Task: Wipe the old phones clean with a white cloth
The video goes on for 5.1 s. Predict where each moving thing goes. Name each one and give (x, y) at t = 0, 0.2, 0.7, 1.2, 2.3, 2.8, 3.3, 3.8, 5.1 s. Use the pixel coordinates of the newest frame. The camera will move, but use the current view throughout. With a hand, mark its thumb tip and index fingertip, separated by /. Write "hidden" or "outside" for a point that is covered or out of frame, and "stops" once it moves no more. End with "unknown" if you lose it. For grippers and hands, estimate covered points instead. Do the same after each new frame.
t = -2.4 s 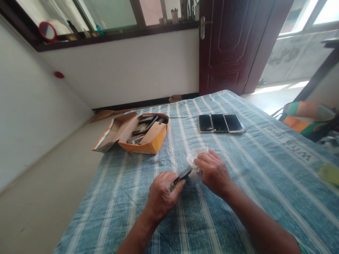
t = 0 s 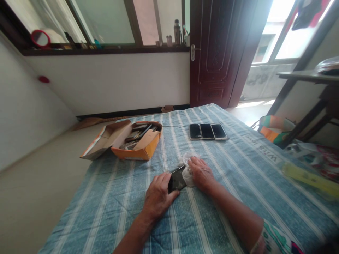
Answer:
black smartphone: (178, 180) (178, 179) (180, 178) (182, 174) (185, 171) (185, 170) (184, 170) (183, 172) (178, 175)
white cloth: (188, 171) (190, 171) (194, 168) (197, 162) (197, 157) (197, 156) (196, 159) (192, 167) (186, 169)
left hand: (175, 191)/(174, 180) (175, 191)/(174, 182) (174, 192)/(174, 182) (177, 187)/(174, 180) (180, 182)/(174, 183) (179, 180)/(174, 186) stops
right hand: (193, 169)/(187, 162) (197, 169)/(189, 164) (199, 166)/(191, 162) (200, 162)/(194, 159) (204, 160)/(196, 157) (205, 161)/(199, 161) (205, 157)/(196, 153) (195, 164)/(188, 162) (192, 169)/(185, 166)

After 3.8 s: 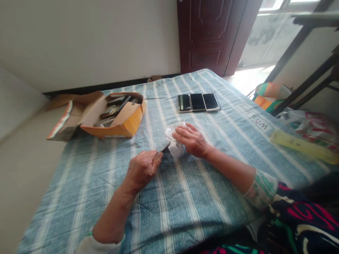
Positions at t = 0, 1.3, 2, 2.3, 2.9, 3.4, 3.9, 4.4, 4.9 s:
black smartphone: (166, 148) (161, 151) (173, 148) (168, 155) (168, 156) (172, 155) (174, 150) (170, 154) (172, 152)
white cloth: (176, 142) (169, 145) (167, 161) (169, 157) (175, 140) (163, 157) (164, 160) (179, 143) (185, 136)
left hand: (161, 155)/(157, 164) (160, 157)/(158, 163) (164, 166)/(161, 163) (164, 167)/(161, 156) (163, 165)/(160, 150) (162, 162)/(161, 148) (159, 163)/(161, 150) (162, 159)/(162, 149) (161, 159)/(162, 151)
right hand: (179, 139)/(171, 137) (176, 145)/(169, 142) (172, 161)/(165, 161) (176, 154)/(168, 154) (186, 140)/(174, 134) (170, 151)/(164, 148) (169, 157)/(162, 153) (185, 138)/(178, 138) (186, 134)/(182, 137)

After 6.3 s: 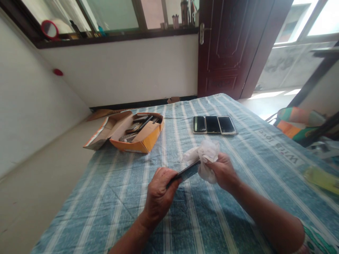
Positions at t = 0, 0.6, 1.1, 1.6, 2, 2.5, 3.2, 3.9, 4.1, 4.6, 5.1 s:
black smartphone: (185, 172) (183, 167) (183, 167) (179, 167) (175, 172) (171, 167) (166, 175) (162, 170) (163, 170) (178, 167) (173, 172)
white cloth: (205, 159) (205, 160) (206, 158) (200, 166) (197, 170) (202, 166) (169, 169) (179, 171) (182, 170) (197, 159) (192, 165)
left hand: (178, 178)/(180, 178) (174, 175)/(175, 174) (177, 174)/(178, 172) (174, 174)/(174, 169) (170, 177)/(170, 171) (165, 173)/(165, 169) (162, 176)/(161, 176) (156, 176)/(156, 175) (156, 175)/(155, 174) (169, 174)/(168, 180) (167, 173)/(167, 170)
right hand: (202, 158)/(199, 158) (200, 158)/(199, 158) (204, 156)/(202, 160) (196, 166)/(195, 166) (194, 168)/(192, 168) (199, 160)/(198, 156) (184, 172)/(174, 156) (186, 169)/(175, 163) (188, 170)/(179, 168) (203, 156)/(197, 157) (199, 158)/(193, 161)

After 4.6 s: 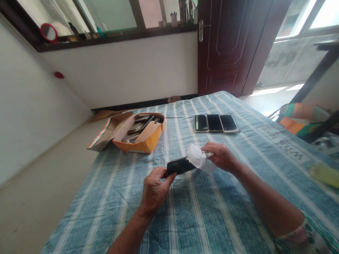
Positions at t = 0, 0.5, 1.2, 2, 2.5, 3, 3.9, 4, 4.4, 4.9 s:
black smartphone: (181, 166) (177, 171) (190, 158) (182, 149) (182, 150) (184, 153) (192, 146) (193, 146) (181, 156) (184, 153)
white cloth: (200, 158) (195, 164) (180, 160) (199, 142) (196, 141) (190, 143) (182, 150) (183, 150) (189, 147) (182, 152)
left hand: (173, 173)/(171, 179) (171, 172)/(170, 169) (173, 162)/(176, 158) (174, 149)/(174, 145) (173, 150)/(174, 146) (177, 155)/(176, 146) (177, 160)/(175, 146) (179, 160)/(175, 146) (174, 170)/(173, 144) (170, 169)/(172, 143)
right hand: (206, 154)/(200, 155) (202, 157)/(196, 160) (188, 157)/(182, 154) (208, 138)/(200, 134) (205, 141)/(197, 133) (201, 146)/(193, 136) (179, 160)/(175, 157) (181, 157)/(177, 154) (192, 151)/(184, 149) (185, 154)/(180, 153)

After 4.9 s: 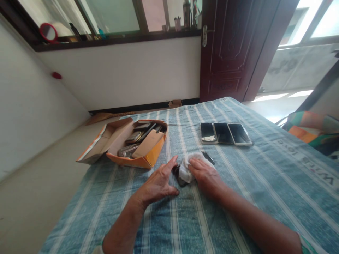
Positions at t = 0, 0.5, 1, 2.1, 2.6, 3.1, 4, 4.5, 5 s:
white cloth: (190, 167) (184, 175) (200, 160) (202, 158) (204, 153) (201, 148) (199, 146) (189, 158) (194, 154)
left hand: (176, 191)/(177, 156) (178, 190)/(179, 157) (176, 191)/(178, 157) (183, 188)/(181, 160) (181, 184)/(181, 161) (181, 172)/(181, 176) (184, 172)/(183, 183) (176, 173)/(176, 184) (176, 175)/(173, 184)
right hand: (193, 171)/(187, 168) (183, 187)/(177, 181) (206, 166)/(197, 161) (209, 163)/(199, 161) (214, 156)/(203, 151) (214, 152)/(205, 146) (207, 155)/(196, 146) (198, 166)/(187, 161) (203, 160)/(196, 160)

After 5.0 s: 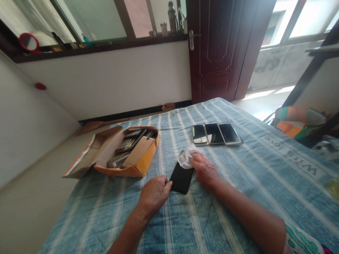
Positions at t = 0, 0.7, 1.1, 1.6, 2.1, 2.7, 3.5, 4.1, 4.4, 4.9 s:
black smartphone: (183, 175) (181, 174) (183, 172) (186, 168) (184, 157) (196, 129) (199, 135) stops
white cloth: (187, 158) (190, 164) (212, 163) (213, 160) (213, 161) (212, 161) (211, 162) (212, 163) (213, 165) (215, 165)
left hand: (170, 182)/(167, 191) (166, 180)/(165, 187) (176, 180)/(172, 175) (188, 183)/(178, 166) (183, 159)/(178, 158) (201, 134)/(190, 131) (194, 146)/(187, 142) (186, 172)/(185, 169) (178, 178)/(178, 177) (142, 165)/(145, 160)
right hand: (196, 163)/(189, 164) (196, 171)/(192, 170) (224, 170)/(215, 168) (223, 169)/(217, 169) (222, 169)/(215, 169) (221, 169)/(214, 169) (221, 170)/(214, 170) (224, 171)/(215, 169) (225, 173)/(215, 169) (224, 174)/(216, 169)

